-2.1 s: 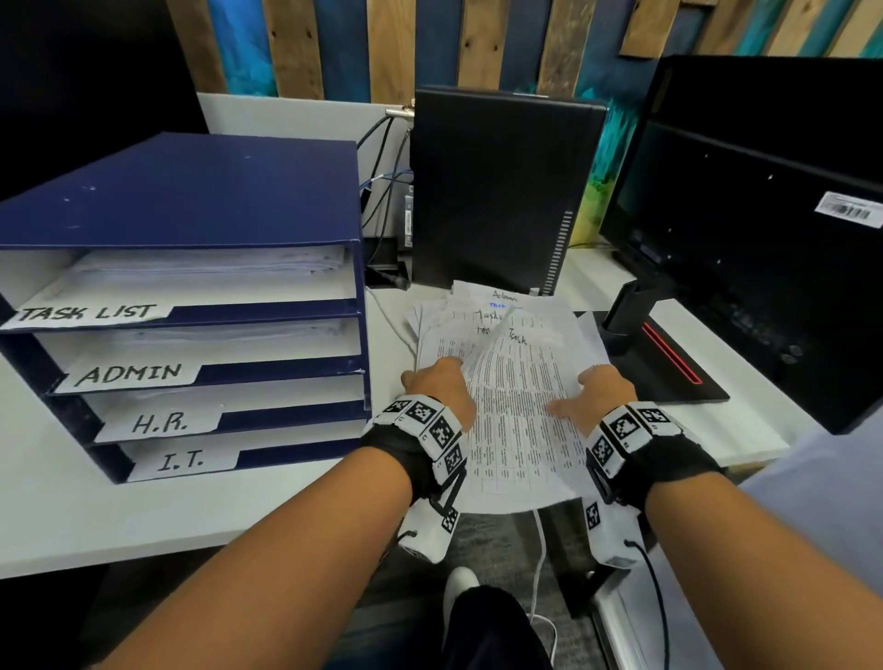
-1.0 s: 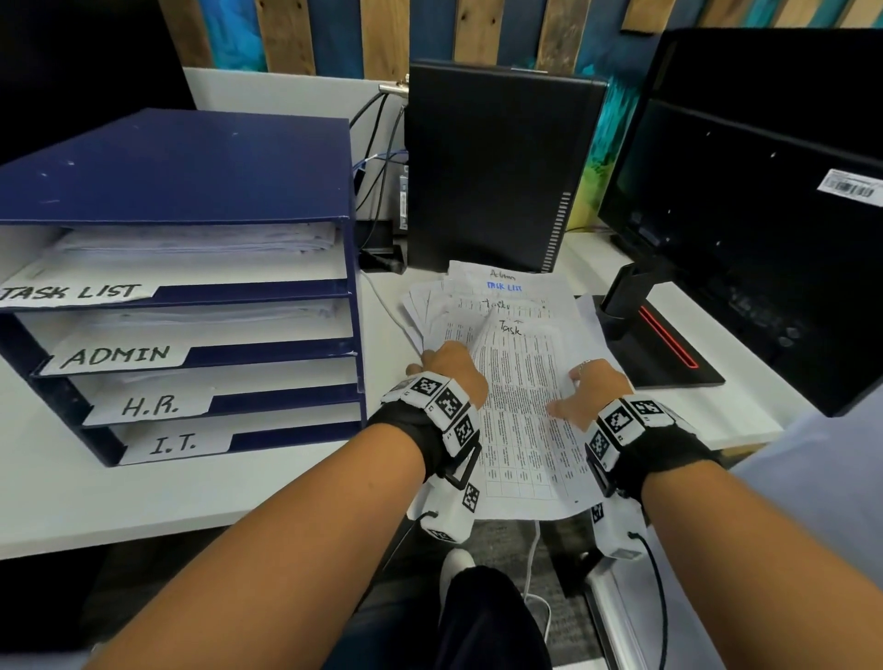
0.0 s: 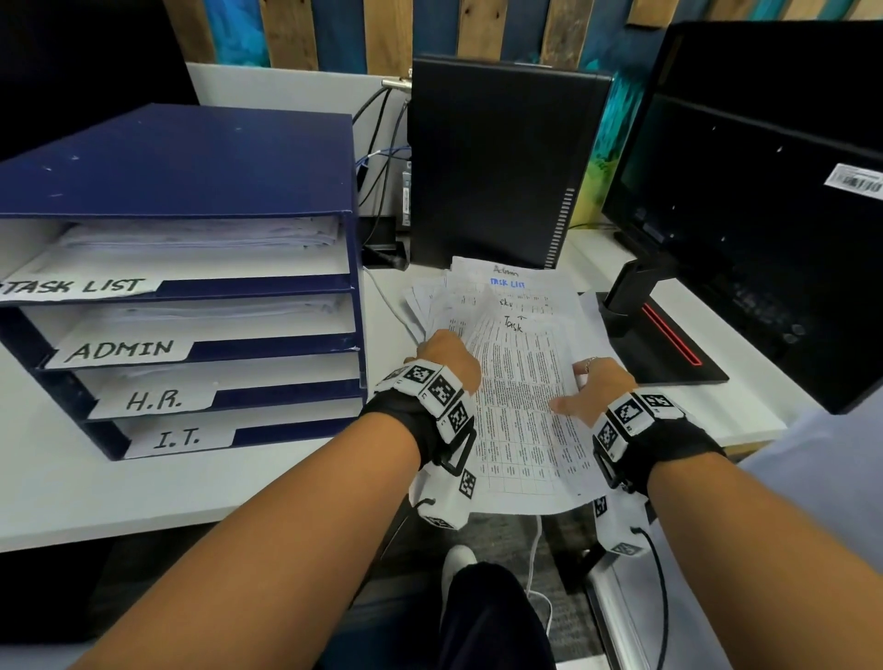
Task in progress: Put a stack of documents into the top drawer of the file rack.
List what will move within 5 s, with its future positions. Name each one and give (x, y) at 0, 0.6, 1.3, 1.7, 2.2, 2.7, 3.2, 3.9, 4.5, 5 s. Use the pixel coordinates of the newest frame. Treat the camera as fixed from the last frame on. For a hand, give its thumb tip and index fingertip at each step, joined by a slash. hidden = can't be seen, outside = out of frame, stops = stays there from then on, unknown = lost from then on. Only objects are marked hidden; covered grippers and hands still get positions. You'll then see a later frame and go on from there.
paper stack headed 'Task': (523, 406) (521, 406) (521, 399) (540, 381) (529, 384) (518, 418) (398, 437) (213, 309) (207, 245) (229, 232)
left hand: (460, 365)/(454, 362) (457, 358)/(464, 369) (424, 352)/(436, 366) (427, 345)/(427, 356) (458, 321)/(427, 310) (423, 342)/(422, 367) (247, 375)/(272, 398) (17, 363)/(53, 374) outside (134, 309)/(131, 297)
right hand: (549, 405)/(575, 371) (554, 406)/(578, 377) (571, 397)/(584, 384) (608, 382)/(613, 377) (580, 401)/(583, 370) (566, 375)/(570, 361) (477, 399)/(466, 380) (296, 300)/(277, 307) (314, 280)/(318, 260) (295, 258)/(279, 247)

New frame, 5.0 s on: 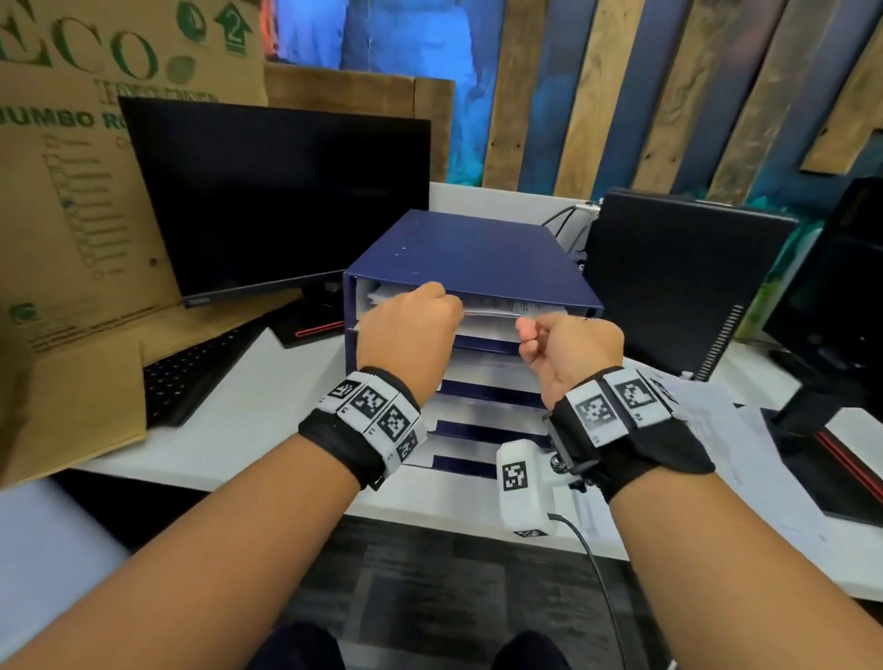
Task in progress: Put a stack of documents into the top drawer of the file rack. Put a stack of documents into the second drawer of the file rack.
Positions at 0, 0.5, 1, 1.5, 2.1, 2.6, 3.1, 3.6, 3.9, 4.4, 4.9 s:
paper stack headed 'Task': (480, 305) (492, 309) (453, 302) (453, 302) (453, 302) (453, 302) (453, 302) (453, 302) (453, 302) hidden hidden
paper stack headed 'Task List' in black: (620, 409) (620, 409) (620, 409) (666, 477) (677, 480) (681, 475) (682, 465) (676, 436) (581, 452) (457, 414) (471, 332)
left hand: (425, 349)/(435, 341) (451, 331)/(463, 333) (594, 381)/(586, 392) (624, 472)/(608, 444) (602, 446)/(592, 416) (617, 457)/(602, 445) (620, 443)/(613, 433) (598, 410)/(600, 417) (488, 410)/(493, 429) (355, 375)/(354, 413) (379, 353)/(393, 360)
right hand: (540, 332)/(537, 323) (567, 352)/(560, 341) (686, 442)/(671, 440) (690, 503)/(727, 493) (751, 512)/(767, 491) (762, 486)/(780, 480) (744, 478)/(767, 462) (769, 463)/(767, 448) (666, 475)/(650, 438) (529, 459)/(509, 442) (544, 328)/(547, 337)

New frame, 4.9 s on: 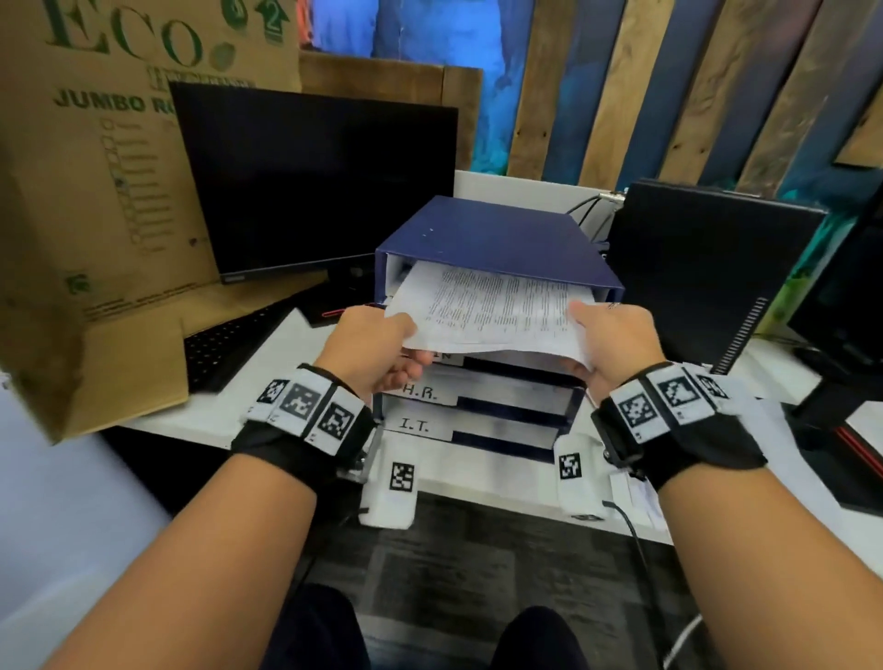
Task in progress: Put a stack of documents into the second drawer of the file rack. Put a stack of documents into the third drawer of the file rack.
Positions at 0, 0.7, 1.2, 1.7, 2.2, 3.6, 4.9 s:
paper stack headed 'Task List' in black: (494, 311) (494, 289) (502, 289) (487, 285) (487, 285) (487, 285) hidden
papers headed 'Task List' in blue: (773, 442) (773, 442) (773, 442) (773, 442) (717, 431) (694, 447) (491, 348)
left hand: (408, 325)/(421, 333) (450, 274)/(441, 299) (479, 306)/(475, 305) (537, 322)/(539, 326) (645, 438)/(649, 417) (622, 402)/(628, 399) (396, 311)/(398, 346)
right hand: (566, 307)/(568, 314) (535, 319)/(530, 309) (525, 319)/(529, 325) (591, 334)/(571, 325) (697, 460)/(704, 476) (714, 457)/(751, 427) (588, 354)/(574, 354)

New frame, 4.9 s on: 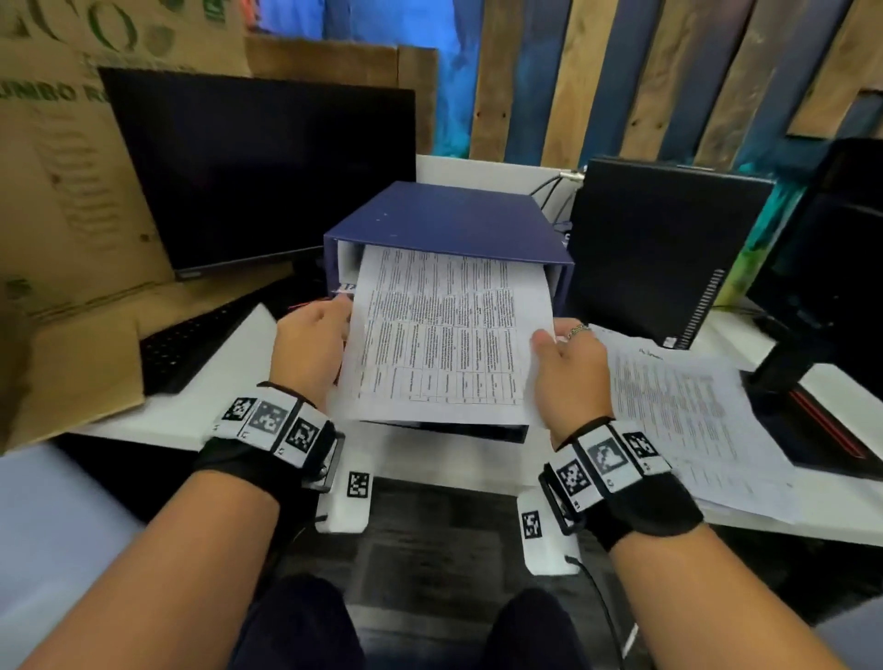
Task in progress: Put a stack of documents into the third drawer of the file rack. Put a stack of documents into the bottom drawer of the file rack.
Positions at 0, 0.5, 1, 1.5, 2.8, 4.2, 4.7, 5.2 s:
papers headed 'Task List' in blue: (444, 329) (440, 282) (434, 268) (452, 272) (446, 265) stops
paper stack headed 'Admin': (679, 412) (679, 412) (679, 412) (679, 412) (666, 412) (695, 402) (689, 436) (691, 431)
left hand: (346, 296)/(353, 332) (344, 260)/(347, 293) (442, 303)/(446, 278) (446, 292)/(436, 271) (618, 401)/(605, 403) (666, 424)/(640, 362) (618, 431)/(617, 429) (627, 420)/(630, 386)
right hand: (541, 329)/(527, 330) (526, 307)/(530, 288) (514, 280)/(507, 278) (464, 297)/(484, 278) (645, 430)/(663, 422) (701, 446)/(706, 431) (687, 465)/(709, 455) (684, 463)/(704, 444)

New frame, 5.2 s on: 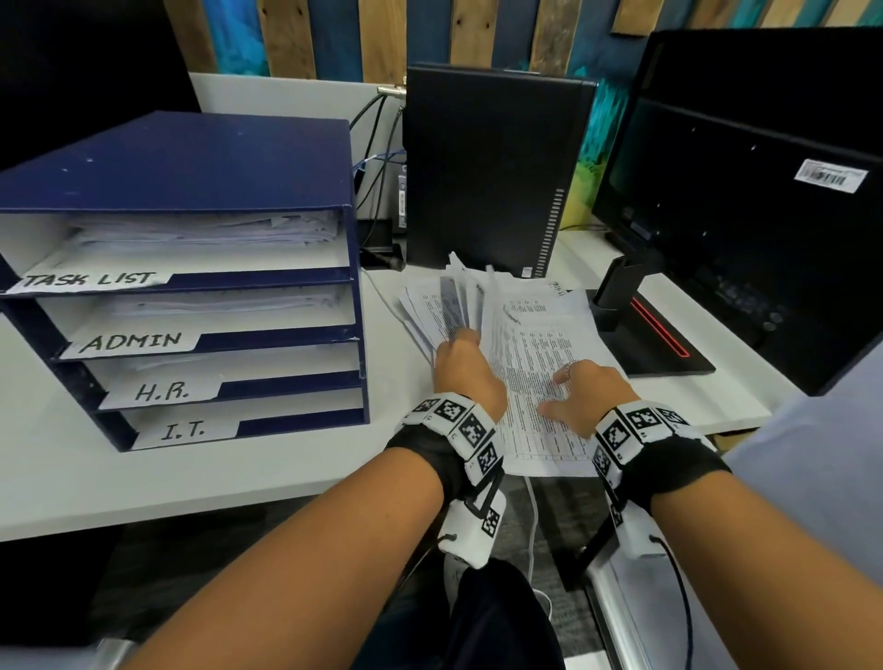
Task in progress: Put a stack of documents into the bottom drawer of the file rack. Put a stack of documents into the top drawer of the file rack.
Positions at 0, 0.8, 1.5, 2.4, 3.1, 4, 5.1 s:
paper stack headed 'Admin': (535, 376) (517, 403) (526, 388) (432, 436) (203, 472) (219, 315) (218, 304)
left hand: (475, 376)/(478, 337) (439, 383)/(426, 362) (427, 349)/(435, 354) (352, 414)/(354, 397) (44, 434)/(68, 490) (62, 303)/(80, 315) (278, 358)/(306, 359)
right hand: (538, 406)/(557, 380) (586, 401)/(605, 369) (587, 386)/(596, 360) (492, 418)/(518, 375) (314, 425)/(312, 445) (318, 321)/(319, 323) (343, 328)/(322, 329)

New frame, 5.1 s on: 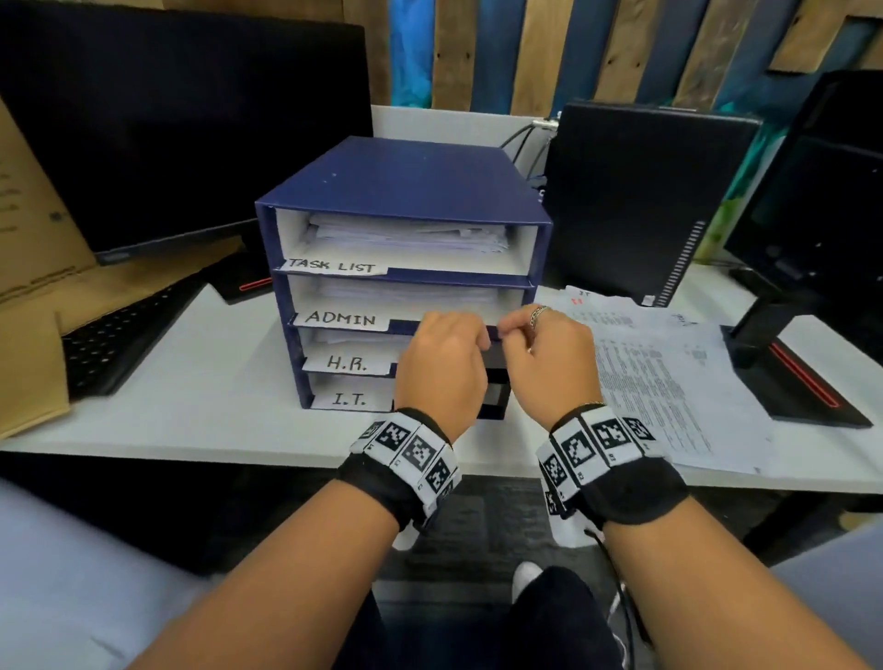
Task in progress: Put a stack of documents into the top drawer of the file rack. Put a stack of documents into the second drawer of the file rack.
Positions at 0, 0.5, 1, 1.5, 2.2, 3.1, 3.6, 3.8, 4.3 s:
printed sheet headed bold 'ADMIN': (646, 384) (617, 388) (631, 372) (613, 393) (397, 395) (410, 302) stops
left hand: (460, 346)/(482, 350) (567, 397)/(552, 383) (572, 365)/(575, 356) (517, 376)/(527, 379) (298, 362)/(311, 394) (316, 284)/(337, 307) (411, 316)/(404, 306) (403, 306)/(394, 302) (506, 365)/(518, 361)
right hand: (516, 328)/(496, 326) (636, 403)/(634, 410) (640, 404)/(664, 378) (684, 384)/(709, 359) (477, 427)/(474, 420) (482, 328)/(497, 310) (435, 340)/(448, 311) (425, 338)/(442, 309) (566, 345)/(550, 341)

